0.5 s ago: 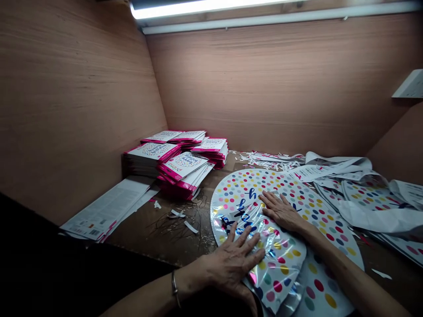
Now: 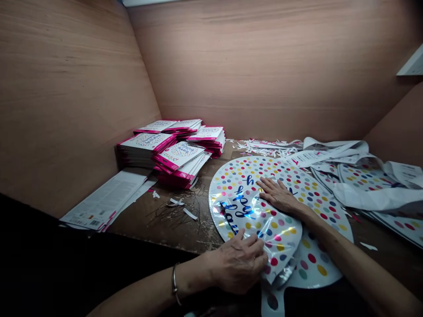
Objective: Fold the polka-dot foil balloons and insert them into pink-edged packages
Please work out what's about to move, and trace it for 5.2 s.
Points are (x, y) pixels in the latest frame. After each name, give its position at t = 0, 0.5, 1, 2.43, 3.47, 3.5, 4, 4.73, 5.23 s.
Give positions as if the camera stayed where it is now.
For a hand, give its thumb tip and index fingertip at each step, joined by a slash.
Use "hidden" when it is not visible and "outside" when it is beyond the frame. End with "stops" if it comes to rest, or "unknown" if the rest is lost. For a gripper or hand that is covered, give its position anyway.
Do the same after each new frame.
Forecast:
polka-dot foil birthday balloon: (259, 225) (261, 210) (253, 203) (255, 188) (265, 214) (265, 214) (287, 216) (325, 219) (297, 210)
pink-edged white package: (106, 199) (106, 199) (106, 199) (106, 199) (106, 199) (103, 202) (202, 191) (248, 206) (244, 207)
left hand: (265, 282)/(264, 262) (240, 219)/(241, 223) (235, 201)/(231, 198) (251, 167)/(249, 171) (114, 236)/(107, 214) (112, 236)/(107, 215) (155, 242)/(171, 221) (295, 245)/(279, 226) (300, 255)/(282, 232)
right hand: (260, 194)/(257, 183) (275, 177)/(268, 168) (258, 225)/(241, 221) (262, 185)/(263, 184) (269, 206)/(272, 203) (269, 206)/(272, 203) unknown

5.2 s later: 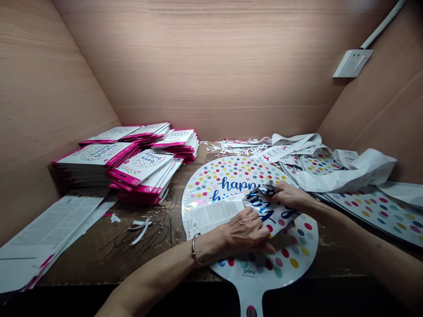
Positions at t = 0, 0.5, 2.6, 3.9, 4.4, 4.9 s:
polka-dot foil birthday balloon: (270, 210) (267, 218) hidden hidden hidden hidden
pink-edged white package: (217, 218) (217, 218) (211, 235) (214, 220) stops
left hand: (276, 257)/(259, 235) (269, 249)/(260, 245) (208, 229)/(210, 207) (248, 272)/(243, 219) (248, 278)/(242, 220) (247, 278)/(241, 221)
right hand: (266, 200)/(277, 199) (267, 207)/(272, 210) (237, 237)/(230, 237) (243, 217)/(240, 223) (245, 218)/(246, 228) (246, 218)/(243, 222)

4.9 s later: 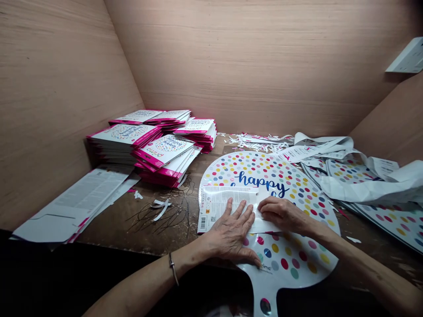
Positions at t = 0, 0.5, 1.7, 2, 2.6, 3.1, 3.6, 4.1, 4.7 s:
pink-edged white package: (233, 210) (232, 209) (230, 227) (228, 224) (223, 217) (223, 214) (204, 247) (293, 264) (251, 299)
left hand: (263, 270)/(258, 214) (263, 269)/(257, 214) (240, 306)/(232, 248) (233, 273)/(228, 247) (226, 263)/(227, 251) (215, 227)/(211, 232) (209, 297)/(224, 277) (274, 216)/(269, 233) (255, 214)/(253, 212)
right hand: (262, 212)/(259, 216) (266, 212)/(261, 218) (253, 280)/(244, 254) (254, 263)/(248, 264) (259, 251)/(248, 248) (247, 224)/(248, 226) (244, 268)/(231, 259) (289, 212)/(273, 204) (275, 227)/(273, 235)

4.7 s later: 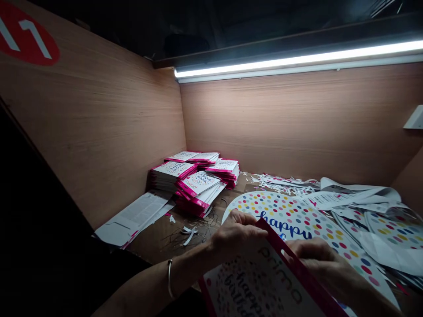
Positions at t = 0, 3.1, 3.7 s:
pink-edged white package: (264, 282) (226, 165) (229, 162)
left hand: (271, 238)/(272, 240) (220, 174)/(218, 171) outside/(283, 271)
right hand: (293, 260)/(293, 270) (292, 298)/(282, 279) outside/(286, 300)

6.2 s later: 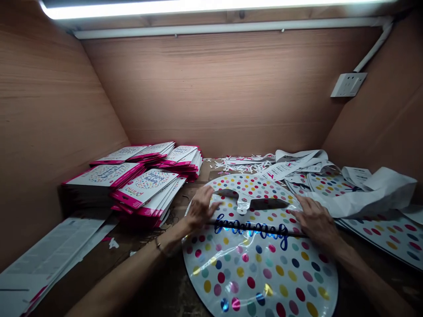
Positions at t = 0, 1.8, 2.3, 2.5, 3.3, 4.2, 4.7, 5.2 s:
polka-dot foil birthday balloon: (256, 242) (250, 233) (225, 246) (225, 245) (225, 250) (242, 251) (235, 223) (228, 229)
left hand: (219, 205)/(215, 197) (270, 309)/(265, 282) (244, 285)/(250, 261) (245, 282)/(250, 259) (197, 229)/(197, 228) (228, 295)/(234, 249) (215, 242)/(217, 250) (200, 214)/(200, 211)

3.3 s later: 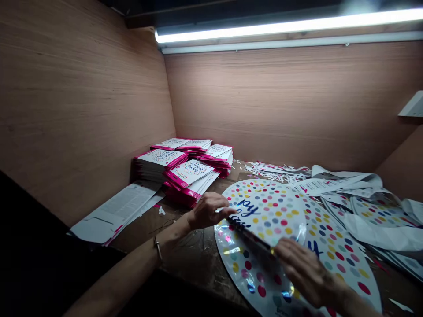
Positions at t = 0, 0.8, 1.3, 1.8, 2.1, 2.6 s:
polka-dot foil birthday balloon: (261, 233) (268, 246) (265, 218) (258, 222) (267, 205) (268, 203)
left hand: (238, 209)/(234, 210) (254, 274)/(263, 239) (245, 229)/(246, 235) (240, 199)/(237, 198) (258, 189)/(257, 197) unknown
right hand: (292, 266)/(274, 265) (265, 208)/(260, 198) (288, 188)/(281, 178) (263, 241)/(248, 233) (273, 207)/(268, 207) (273, 207)/(275, 196)

